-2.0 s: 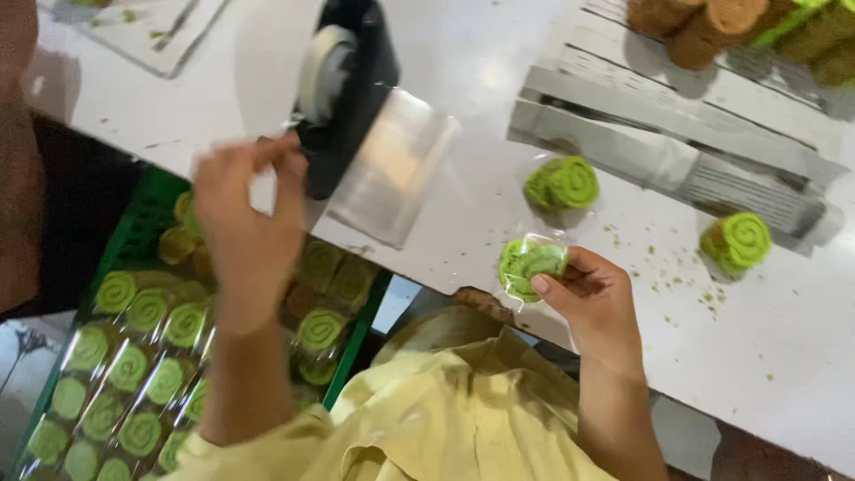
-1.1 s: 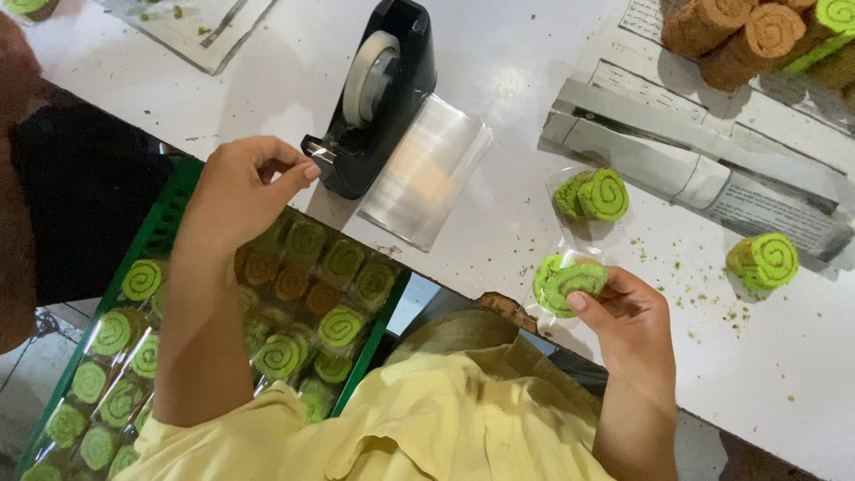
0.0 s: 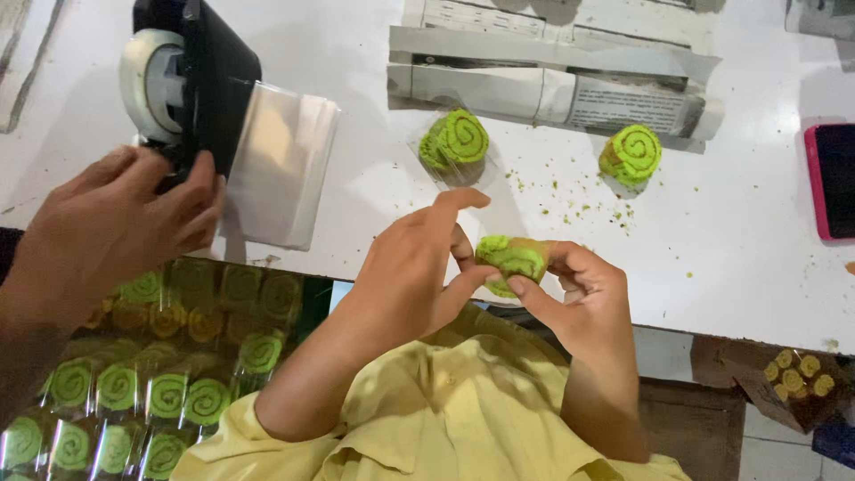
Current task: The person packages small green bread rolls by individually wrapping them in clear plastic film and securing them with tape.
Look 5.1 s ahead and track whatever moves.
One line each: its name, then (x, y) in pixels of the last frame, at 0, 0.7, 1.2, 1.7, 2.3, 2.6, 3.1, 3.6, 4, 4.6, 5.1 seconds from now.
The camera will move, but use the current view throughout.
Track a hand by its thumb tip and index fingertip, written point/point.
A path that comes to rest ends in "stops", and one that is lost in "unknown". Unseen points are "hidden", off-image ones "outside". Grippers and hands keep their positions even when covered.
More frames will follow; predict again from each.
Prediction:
green roll slice in clear film: (510, 265) (493, 201) (451, 136) stops
green spiral roll slice: (635, 151) (635, 151) (635, 151) (635, 151) (639, 158) (659, 156) (519, 226) (490, 226) (500, 241) (520, 233) (528, 235)
clear plastic film sheet: hidden hidden (295, 168) (343, 207) (489, 256) (501, 259) (489, 262) (481, 252) (500, 244) (512, 234) (515, 228)
left hand: (486, 271)/(486, 205) (431, 243)/(420, 177) (301, 195)/(300, 156) (309, 204)/(323, 172) (474, 210)/(509, 208) (479, 206)/(511, 203) (474, 209)/(513, 198) (450, 207)/(479, 190) (450, 228)/(495, 206) (498, 251)/(486, 212) (487, 240)/(470, 211)
right hand: (504, 281)/(518, 264) (498, 202)/(497, 188) (463, 129)/(472, 116) (497, 107)/(516, 99) (639, 190)/(623, 138) (644, 201)/(673, 133) (487, 249)/(536, 195) (442, 289)/(466, 270) (513, 240)/(518, 243) (519, 242)/(605, 181) (521, 243)/(542, 213)

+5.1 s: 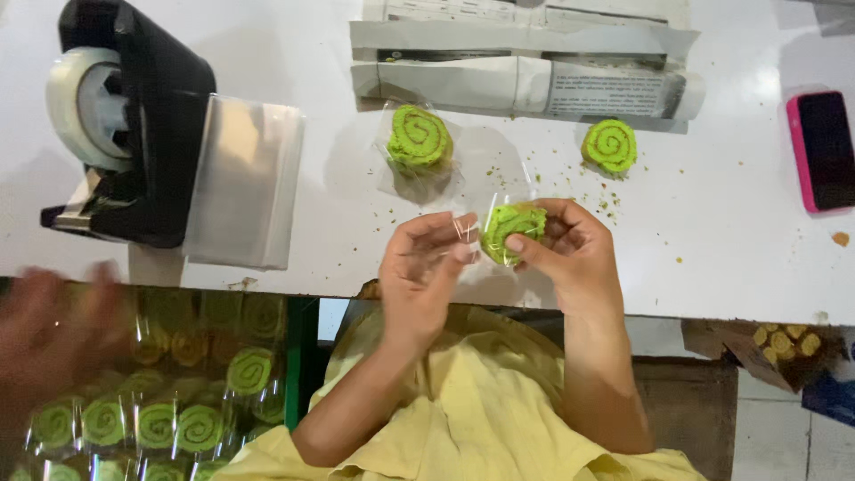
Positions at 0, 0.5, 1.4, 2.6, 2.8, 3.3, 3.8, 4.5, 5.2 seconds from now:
green spiral roll slice: (513, 232) (493, 237) (474, 245) (490, 252) (500, 249) (495, 246) (451, 242) (426, 251) (448, 247)
clear plastic film sheet: (500, 227) (489, 242) (491, 244) (490, 249) (500, 246) (495, 245) (450, 237) (423, 246) (445, 242)
left hand: (471, 245)/(451, 215) (240, 181)/(198, 129) (469, 243)/(464, 237) (491, 254)/(485, 243) (479, 252)/(474, 229) (482, 249)/(471, 230) (431, 257)/(414, 224) (106, 203)/(93, 214) (84, 232)/(88, 239)
right hand: (507, 241)/(526, 208) (497, 245)/(516, 210) (539, 242)/(540, 235) (507, 259)/(504, 234) (518, 250)/(518, 236) (506, 246)/(505, 230) (467, 246)/(473, 225) (448, 252)/(446, 219) (468, 248)/(469, 220)

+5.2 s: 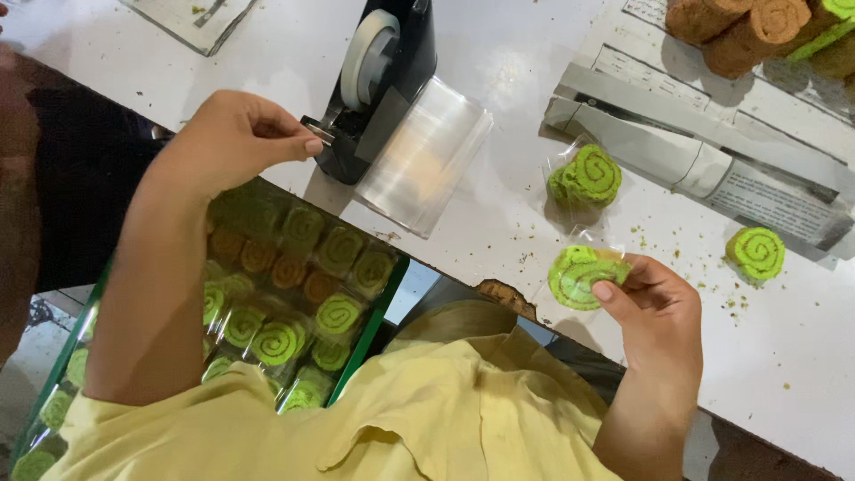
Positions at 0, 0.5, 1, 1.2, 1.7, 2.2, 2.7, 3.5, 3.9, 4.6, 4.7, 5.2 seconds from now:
green spiral roll slice: (586, 277) (593, 282) (602, 292) (640, 303) (664, 309) (604, 173) (609, 179) stops
green spiral roll slice: (756, 253) (756, 253) (756, 253) (756, 253) (756, 253) (756, 253) (756, 253) (767, 265) (726, 324) (649, 305) (635, 304) (651, 330)
clear plastic film sheet: (586, 271) (593, 278) (602, 292) (640, 303) (664, 309) (604, 173) (609, 179) stops
clear plastic film sheet: hidden hidden hidden hidden hidden hidden (437, 163) (590, 296) (615, 329) (622, 332) (620, 329) (654, 330)
left hand: (320, 143)/(313, 150) (291, 172)/(283, 175) (573, 318)/(578, 253) (611, 306)/(625, 254) (601, 303)/(569, 210) (588, 233)/(556, 179) (429, 174)/(446, 133) (578, 260)/(594, 278) (629, 289)/(657, 300) (613, 266)/(652, 272) (607, 265)/(645, 271) (651, 345)/(675, 305)
right hand: (599, 286)/(607, 262) (605, 294)/(613, 273) (602, 306)/(616, 283) (619, 323)/(637, 299) (662, 331)/(669, 302) (612, 168)/(623, 147) (782, 274)/(789, 244) (747, 282)/(750, 247) (701, 371)/(713, 310) (642, 407)/(673, 292) (642, 468)/(655, 338) (660, 326)/(692, 333)

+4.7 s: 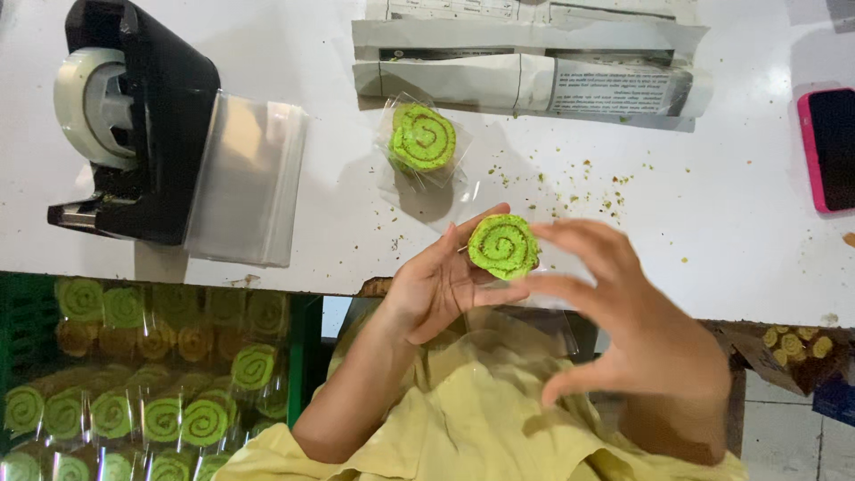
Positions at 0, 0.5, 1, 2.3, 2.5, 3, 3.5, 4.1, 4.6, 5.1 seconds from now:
green spiral roll slice: (504, 247) (510, 276) (507, 255) (490, 265) (488, 263) (486, 259) (481, 259) (480, 268) (490, 251) (435, 246)
clear plastic film sheet: (497, 278) (510, 276) (508, 257) (512, 263) (499, 263) (493, 256) (484, 256) (482, 264) (490, 248) (443, 240)
left hand: (456, 223)/(506, 209) (508, 294)/(525, 240) (496, 297)/(481, 213) (490, 266)/(485, 239) (489, 261)/(482, 236) (484, 253)/(479, 232) (479, 251)/(475, 232) (487, 269)/(479, 239) (473, 257)/(463, 228) (349, 259)/(333, 222)
right hand: (543, 412)/(511, 285) (516, 268)/(542, 265) (514, 251)/(539, 230) (519, 249)/(530, 241) (531, 243)/(538, 221) (514, 236)/(515, 244) (489, 300)/(495, 252) (501, 275)/(497, 251) (506, 259)/(515, 244) (451, 253)/(458, 241)

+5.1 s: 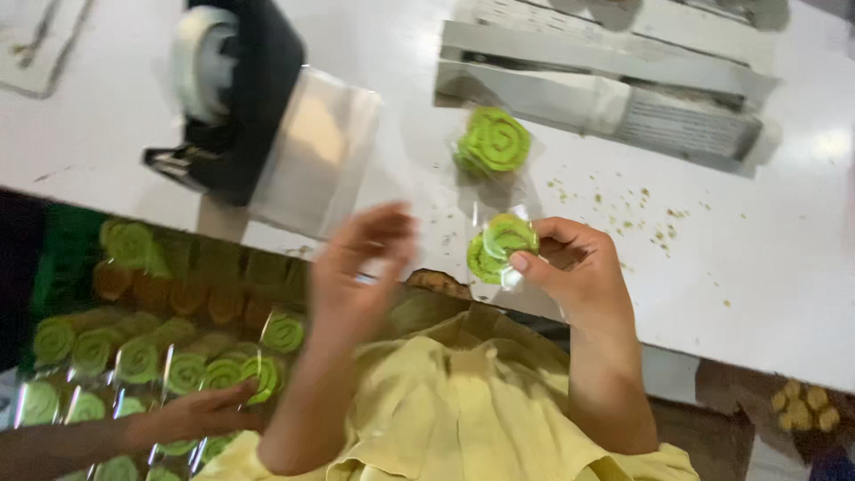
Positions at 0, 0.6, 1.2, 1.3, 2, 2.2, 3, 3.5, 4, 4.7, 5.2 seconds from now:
green spiral roll slice: (496, 140) (496, 140) (496, 140) (496, 140) (496, 140) (496, 140) (496, 140) hidden hidden (526, 214) (527, 221)
green spiral roll slice: (502, 249) (456, 240) (468, 243) (472, 242) (507, 251) (524, 259) (556, 266) (496, 138) (523, 166) (529, 230) (529, 238)
stack of wrapped green roll slices: hidden hidden hidden hidden hidden hidden hidden hidden (501, 131) (519, 171) (522, 175)
clear plastic film sheet: (502, 244) (455, 233) (468, 237) (472, 237) (507, 251) (524, 259) (556, 266) (496, 138) (523, 166) (529, 230) (529, 238)
left hand: (415, 247)/(404, 209) (182, 148)/(195, 150) (164, 175)/(172, 182) (165, 185)/(178, 190) (391, 301)/(397, 284) (492, 298)/(521, 237) (539, 278)/(443, 152) (505, 170)/(453, 150) (534, 174)/(477, 133) (524, 245)/(514, 149) (521, 250)/(512, 154)
right hand: (509, 258)/(516, 248) (471, 248)/(474, 220) (476, 247)/(483, 235) (477, 248)/(486, 236) (517, 263)/(523, 244) (528, 271)/(536, 252) (558, 284)/(569, 265) (515, 129)/(527, 114) (534, 175)/(542, 122) (550, 245)/(581, 161) (545, 250)/(568, 170)

